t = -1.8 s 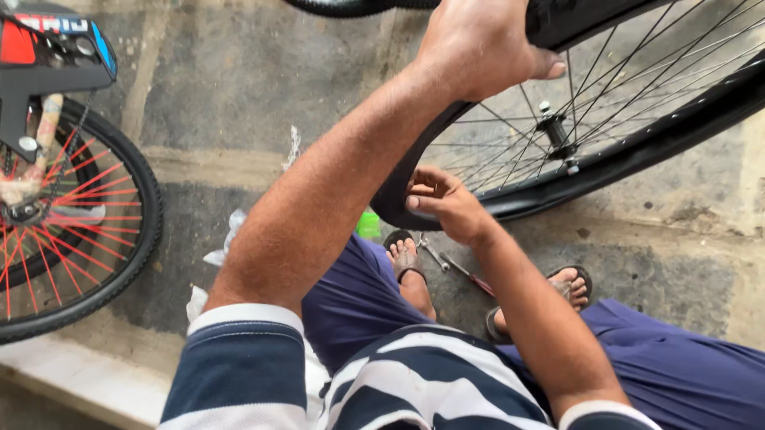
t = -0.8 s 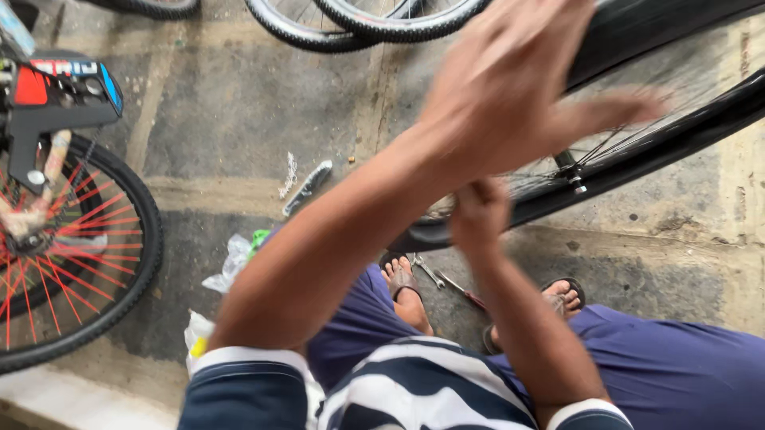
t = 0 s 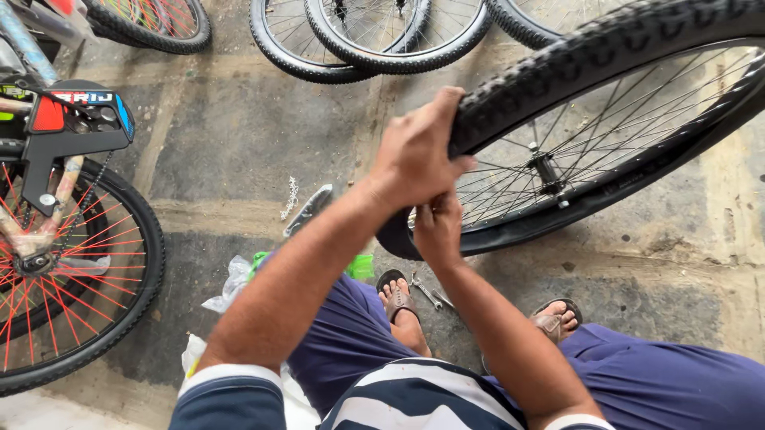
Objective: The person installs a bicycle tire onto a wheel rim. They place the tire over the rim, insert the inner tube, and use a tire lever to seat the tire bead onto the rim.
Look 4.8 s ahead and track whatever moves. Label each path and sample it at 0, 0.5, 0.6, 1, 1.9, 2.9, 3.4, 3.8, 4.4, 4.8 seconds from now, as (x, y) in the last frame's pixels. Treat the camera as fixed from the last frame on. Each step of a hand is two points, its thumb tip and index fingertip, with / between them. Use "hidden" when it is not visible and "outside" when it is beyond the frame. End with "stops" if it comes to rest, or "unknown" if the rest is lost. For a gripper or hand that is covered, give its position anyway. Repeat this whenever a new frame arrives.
bicycle wheel with black knobby tire and tube: (559, 146) (548, 157) (558, 154) (553, 163) (559, 146) (546, 158) (564, 157) (583, 145) (575, 139) (553, 140)
left hand: (477, 160)/(458, 91) (487, 141)/(467, 98) (513, 140)/(490, 90) (483, 165)/(479, 73) (443, 160)/(443, 79) (448, 160)/(451, 75) (507, 148)/(486, 46) (447, 180)/(426, 121) (453, 162)/(436, 90) (458, 152)/(437, 81)
right hand: (420, 190)/(426, 173) (408, 224)/(408, 209) (407, 214)/(411, 208) (453, 183)/(445, 177) (445, 219)/(412, 171) (401, 212)/(395, 193) (416, 200)/(413, 194) (485, 140)/(475, 128) (402, 236)/(394, 220) (415, 222)/(410, 194)

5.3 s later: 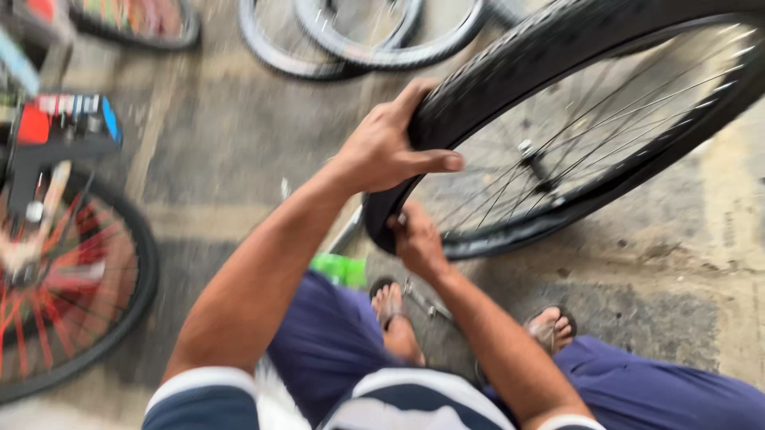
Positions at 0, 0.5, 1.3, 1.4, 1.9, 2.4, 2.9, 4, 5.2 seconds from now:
bicycle wheel with black knobby tire and tube: (552, 141) (572, 138) (555, 152) (562, 151) (561, 144) (562, 137) (537, 157) (547, 151) (569, 163)
left hand: (460, 153)/(443, 87) (523, 89)/(505, 16) (422, 174)/(414, 97) (427, 176)/(420, 100) (429, 164)/(424, 88) (465, 161)/(461, 69) (424, 194)/(400, 137) (440, 174)/(427, 114) (432, 165)/(418, 108)
right hand: (392, 220)/(394, 208) (395, 213)/(398, 203) (423, 262)/(398, 192) (435, 260)/(392, 200) (398, 211)/(386, 201) (391, 194)/(397, 186) (486, 168)/(494, 151) (408, 234)/(398, 212) (453, 190)/(474, 169)

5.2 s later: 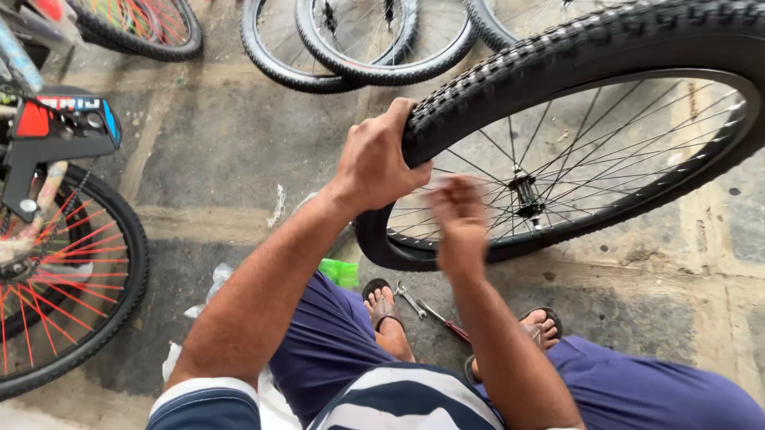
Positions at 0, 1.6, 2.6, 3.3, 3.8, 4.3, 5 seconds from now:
bicycle wheel with black knobby tire and tube: (550, 161) (575, 163) (527, 191) (562, 168) (555, 179) (521, 168) (532, 175)
red-handled metal tire lever: (447, 322) (447, 322) (447, 322) (447, 322) (447, 322) (437, 321) (438, 217)
left hand: (425, 162)/(414, 109) (492, 135)/(469, 105) (484, 184)/(471, 125) (449, 179)/(452, 119) (462, 189)/(432, 118) (426, 158)/(413, 118) (421, 171)/(407, 132)
right hand: (445, 187)/(464, 168) (421, 180)/(420, 173) (424, 233)/(418, 216) (401, 202)/(402, 180) (476, 167)/(499, 135) (434, 315)/(435, 309) (427, 212)/(426, 211)

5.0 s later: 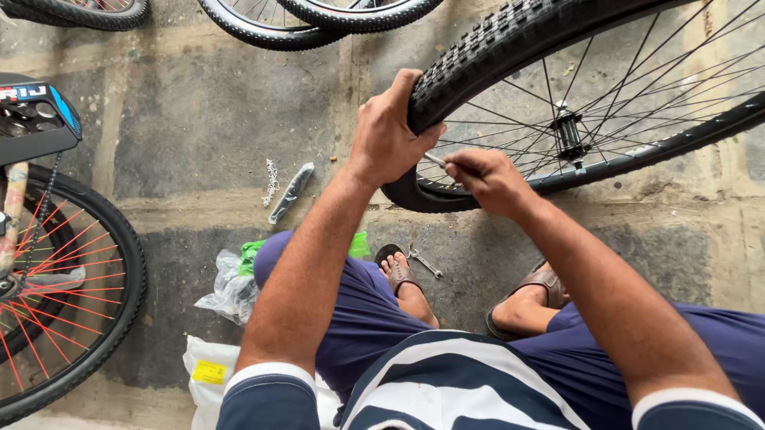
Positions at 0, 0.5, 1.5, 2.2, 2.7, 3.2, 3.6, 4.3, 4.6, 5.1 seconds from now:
bicycle wheel with black knobby tire and tube: (574, 113) (598, 123) (600, 133) (565, 149) (580, 154) (590, 160) (604, 143) (621, 137) (603, 145) (608, 151)
red-handled metal tire lever: (460, 173) (392, 204) (396, 210) (439, 224) (454, 220) (470, 228) (471, 225) (470, 228) (467, 241) (465, 213)
left hand: (443, 124)/(425, 79) (472, 145)/(457, 82) (462, 156)/(449, 120) (429, 165)/(410, 125) (443, 170)/(423, 133) (460, 176)/(440, 137) (469, 175)/(447, 134) (473, 182)/(453, 137) (465, 166)/(439, 126) (485, 160)/(451, 120)
right hand: (446, 168)/(444, 168) (382, 205)/(373, 219) (395, 206)/(382, 209) (411, 211)/(407, 221) (426, 235)/(422, 197) (444, 249)/(421, 209) (434, 235)/(413, 211) (442, 207)/(430, 199) (446, 211)/(437, 220) (440, 196)/(440, 214)

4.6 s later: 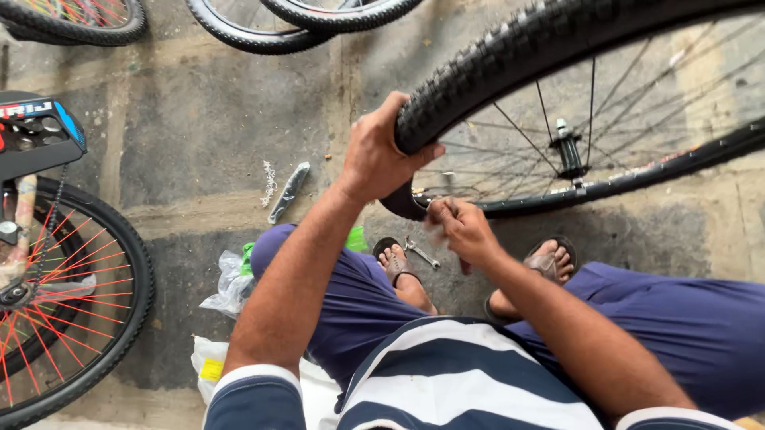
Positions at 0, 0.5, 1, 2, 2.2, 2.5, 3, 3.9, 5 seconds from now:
bicycle wheel with black knobby tire and tube: (576, 119) (581, 126) (591, 141) (579, 145) (590, 138) (590, 137) (573, 128) (578, 128) (558, 127)
red-handled metal tire lever: (457, 227) (450, 197) (378, 222) (443, 241) (410, 246) (409, 237) (447, 204) (369, 194) (481, 251)
left hand: (445, 150)/(418, 112) (464, 142)/(428, 105) (480, 153)/(454, 106) (436, 162)/(418, 144) (449, 150)/(435, 131) (462, 157)/(443, 136) (474, 134)/(439, 50) (470, 132)/(450, 87) (483, 131)/(464, 58)
right hand: (436, 199)/(428, 209) (427, 183)/(429, 201) (398, 188)/(381, 191) (422, 213)/(424, 225) (412, 210)/(408, 222) (405, 217)/(402, 225) (437, 193)/(436, 185) (377, 178)/(366, 180) (413, 212)/(426, 183)

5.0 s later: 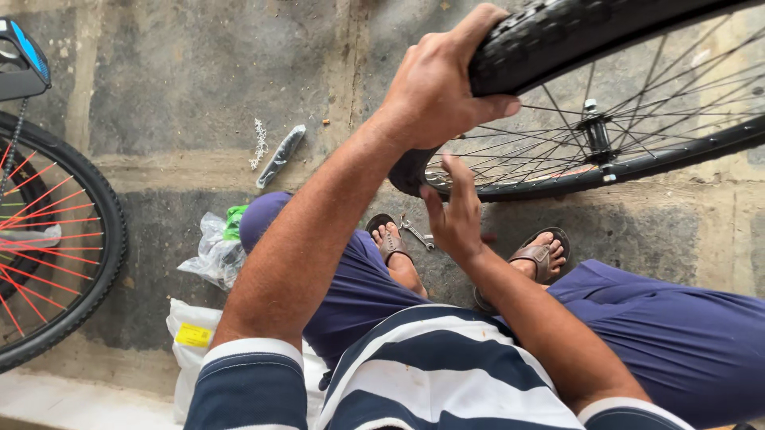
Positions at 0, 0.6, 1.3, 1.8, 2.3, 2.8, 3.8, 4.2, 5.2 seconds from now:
bicycle wheel with black knobby tire and tube: (595, 113) (587, 106) (597, 110) (613, 109) (612, 86) (568, 95) (575, 104) (616, 95) (444, 138)
red-handled metal tire lever: (476, 235) (467, 226) (457, 217) stops
left hand: (515, 109)/(510, 20) (509, 100)/(510, 11) (484, 93)/(468, 47) (508, 103)/(489, 45) (531, 110)/(522, 40) (516, 105)/(507, 40) (473, 115)/(459, 60) (470, 119)/(457, 59) (334, 127)/(322, 137)
right hand: (420, 190)/(437, 160) (430, 176)/(443, 155) (415, 170)/(405, 174) (417, 167)/(410, 171) (436, 144)/(430, 130) (447, 149)/(428, 146) (425, 162)/(412, 162) (409, 157)/(396, 155) (488, 241)/(478, 223)

